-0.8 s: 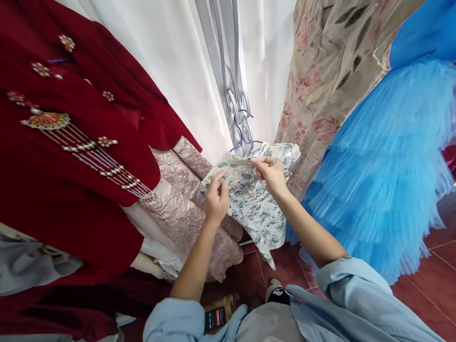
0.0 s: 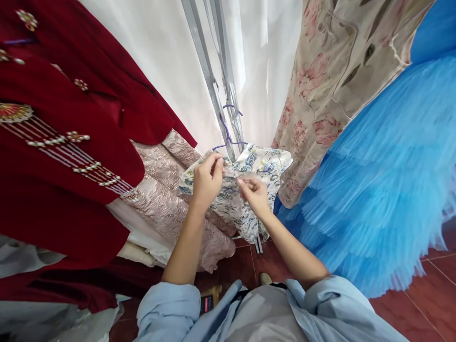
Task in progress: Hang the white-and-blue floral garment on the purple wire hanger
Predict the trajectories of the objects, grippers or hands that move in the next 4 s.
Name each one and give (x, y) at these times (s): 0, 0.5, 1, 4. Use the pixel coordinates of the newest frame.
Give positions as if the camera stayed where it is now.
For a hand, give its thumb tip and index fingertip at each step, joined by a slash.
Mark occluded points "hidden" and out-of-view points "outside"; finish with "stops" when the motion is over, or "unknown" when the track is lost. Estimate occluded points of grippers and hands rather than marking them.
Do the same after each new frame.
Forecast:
white-and-blue floral garment: (241, 195) (237, 199) (243, 201) (251, 201)
left hand: (222, 162)/(226, 164) (191, 154)/(198, 154) unknown
right hand: (237, 184)/(237, 186) (239, 199)/(241, 203) (242, 226)/(245, 224) (316, 147)/(291, 157)

